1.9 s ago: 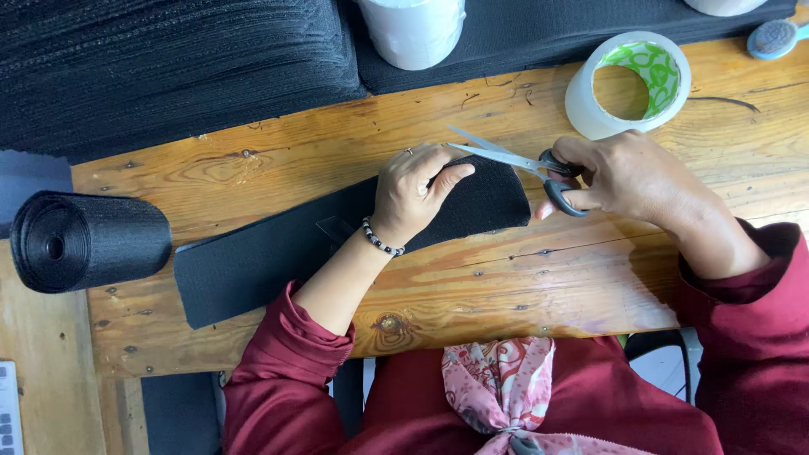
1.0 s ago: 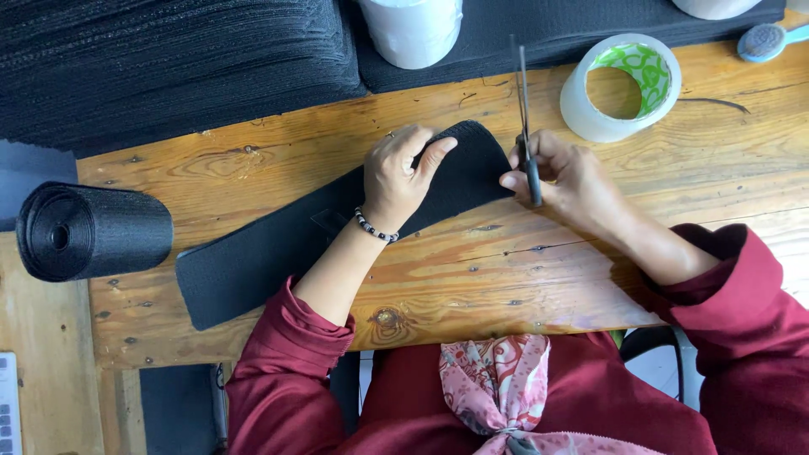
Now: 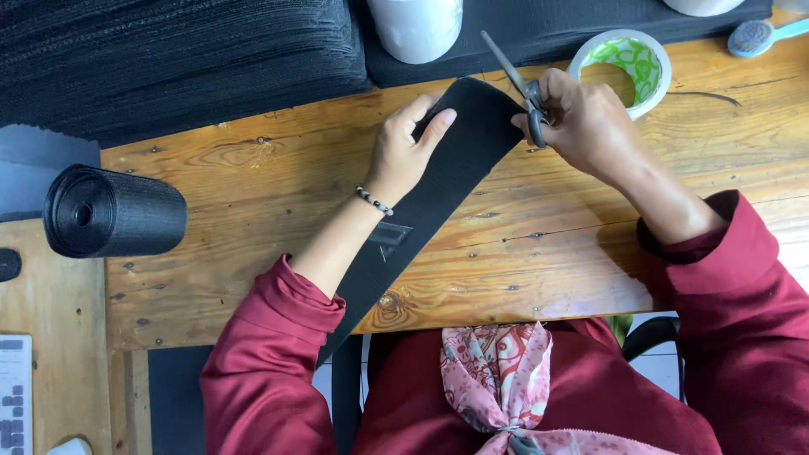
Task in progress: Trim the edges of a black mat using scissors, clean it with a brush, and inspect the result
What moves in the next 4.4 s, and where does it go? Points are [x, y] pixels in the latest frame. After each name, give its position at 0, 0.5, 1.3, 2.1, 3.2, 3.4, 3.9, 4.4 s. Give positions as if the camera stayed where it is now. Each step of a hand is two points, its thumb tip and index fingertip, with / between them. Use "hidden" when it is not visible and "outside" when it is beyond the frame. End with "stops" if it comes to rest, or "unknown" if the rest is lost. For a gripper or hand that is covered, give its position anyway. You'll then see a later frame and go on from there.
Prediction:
black mat strip with logo: [398, 230] [404, 225] [393, 223] [379, 224] stops
black-handled scissors: [523, 92] [501, 84] [510, 99] [480, 120] stops
left hand: [449, 114]/[448, 102] [436, 135]/[410, 152] [420, 126]/[400, 152] [395, 130]/[385, 144] stops
right hand: [519, 122]/[551, 115] [498, 108]/[528, 93] [495, 141]/[508, 128] [475, 164]/[487, 144] [477, 166]/[486, 149] stops

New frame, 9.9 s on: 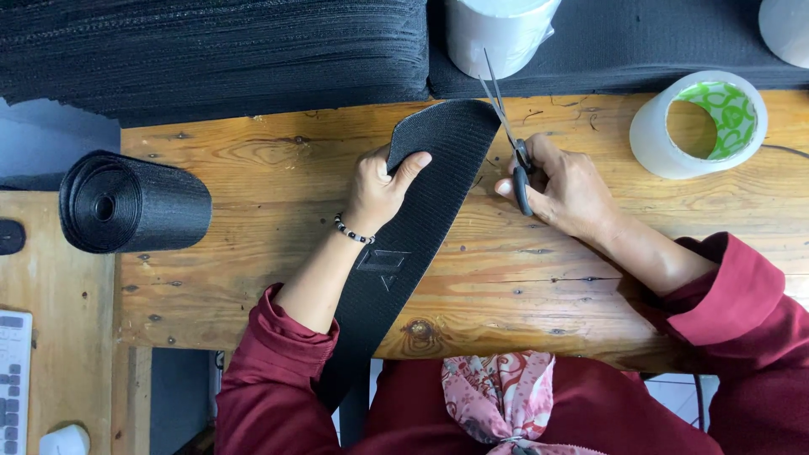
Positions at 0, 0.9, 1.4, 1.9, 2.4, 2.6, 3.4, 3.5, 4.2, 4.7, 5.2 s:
black mat strip with logo: [401, 246] [401, 246] [401, 248] [400, 247] [401, 247] [401, 247] [400, 250] [401, 250] [379, 239] [376, 233] [289, 213]
black-handled scissors: [513, 140] [513, 140] [514, 139] [517, 143] [514, 141] [515, 140] [545, 123] [553, 120] [547, 155] [546, 138] [546, 138]
left hand: [424, 155]/[417, 155] [422, 154]/[417, 154] [427, 157]/[419, 157] [422, 155]/[418, 154] [424, 153]/[418, 156] [425, 154]/[417, 159] [425, 157]/[418, 162] [426, 158]/[416, 165] [408, 135]/[398, 141] [391, 117]/[373, 128] [163, 72]/[157, 89]
right hand: [501, 186]/[518, 170] [502, 184]/[526, 175] [502, 181]/[524, 172] [503, 190]/[521, 171] [502, 188]/[521, 172] [502, 187]/[522, 172] [531, 167]/[551, 150] [549, 163]/[578, 142] [586, 158]/[613, 151] [451, 211]/[451, 165] [335, 281]/[346, 281]

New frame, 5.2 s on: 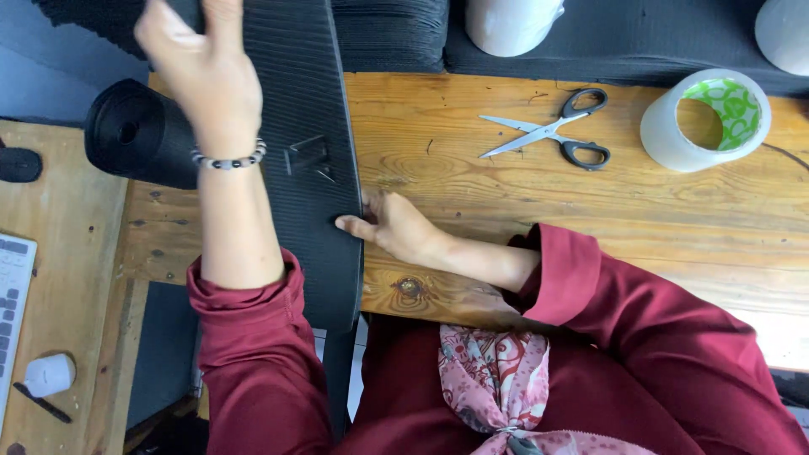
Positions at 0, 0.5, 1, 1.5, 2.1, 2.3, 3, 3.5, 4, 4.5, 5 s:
black mat strip with logo: [303, 145] [283, 124] [401, 119] [420, 137] [420, 132] [417, 139] [411, 136] [417, 131] [435, 129] [449, 127] [451, 125]
left hand: outside/[201, 4] [63, 67]/[61, 52] [268, 126]/[247, 100] [268, 147]/[254, 153] [241, 143]/[248, 137] [238, 137]/[242, 160] [234, 134]/[232, 150] [238, 128]/[235, 145] [240, 131]/[240, 134] [247, 127]/[245, 126] [248, 125]/[248, 130]
right hand: [337, 223]/[347, 226] [439, 180]/[451, 151] [551, 135]/[578, 137] [590, 141]/[600, 124] [593, 139]/[589, 129] [589, 144]/[589, 141] [592, 130]/[603, 132] [598, 128]/[605, 126] [627, 121]/[629, 124] [644, 117]/[656, 122] [648, 117]/[659, 121]

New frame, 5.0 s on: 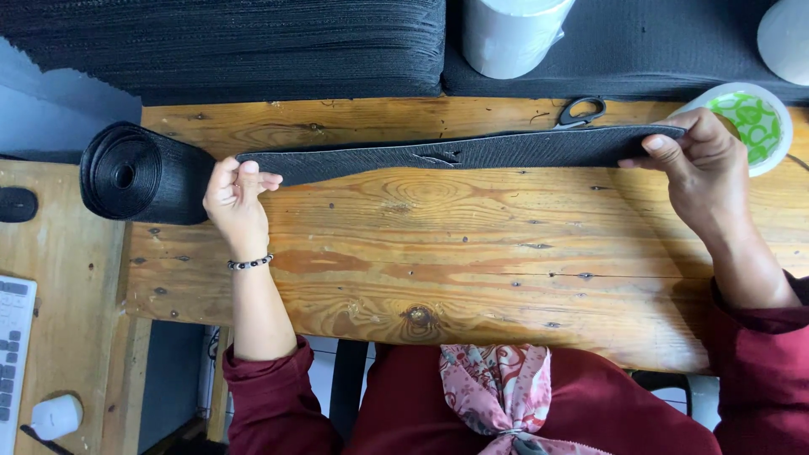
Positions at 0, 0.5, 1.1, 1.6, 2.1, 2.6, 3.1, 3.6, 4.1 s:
black mat strip with logo: [453, 153] [448, 153] [447, 157] [447, 154] [446, 153] [428, 166] [427, 160] [429, 156] [448, 150]
left hand: [247, 162]/[247, 166] [244, 161]/[241, 170] [238, 164]/[236, 169] [243, 161]/[237, 164] [241, 163]/[236, 166] [223, 164]/[225, 161] [225, 165]/[225, 162] [226, 163]/[222, 159] [244, 162]/[241, 156]
right hand: [652, 138]/[663, 141] [645, 138]/[658, 143] [644, 137]/[657, 142] [641, 137]/[657, 140] [640, 135]/[656, 137] [627, 148]/[637, 152] [620, 146]/[626, 142] [624, 143]/[631, 142] [649, 127]/[658, 129]

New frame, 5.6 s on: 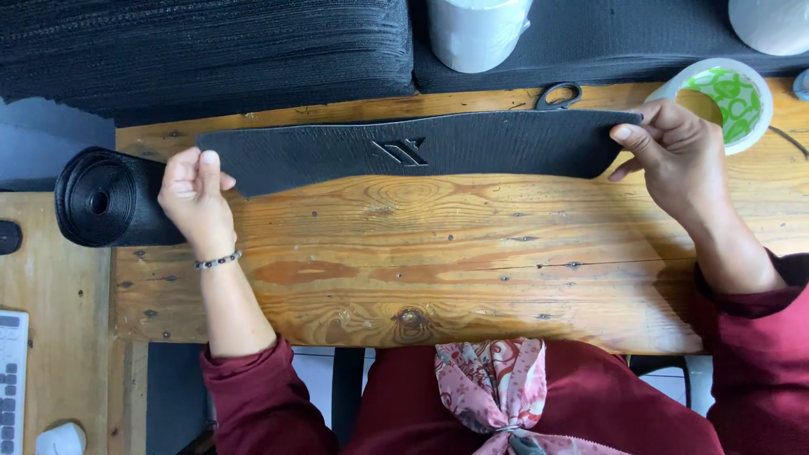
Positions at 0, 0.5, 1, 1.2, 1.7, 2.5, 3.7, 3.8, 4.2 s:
black mat strip with logo: [415, 147] [403, 199] [365, 236] [357, 227] [356, 230] [348, 228] stops
black-handled scissors: [546, 105] [546, 105] [546, 105] [546, 105] [546, 105] [546, 105] [530, 144] [536, 150] [553, 125]
left hand: [208, 153]/[204, 151] [221, 212]/[173, 187] [487, 167]/[468, 176] [482, 169]/[462, 171] [477, 167]/[457, 165] [457, 150]/[437, 153] [450, 158]/[425, 168] [451, 158]/[431, 165] [453, 163]/[427, 172]
right hand: [614, 128]/[627, 136] [571, 149]/[598, 164] [514, 168]/[523, 173] [509, 179]/[521, 179] [501, 187]/[505, 189] [521, 176]/[518, 197] [563, 168]/[563, 124] [566, 163]/[567, 140] [576, 162]/[581, 135]

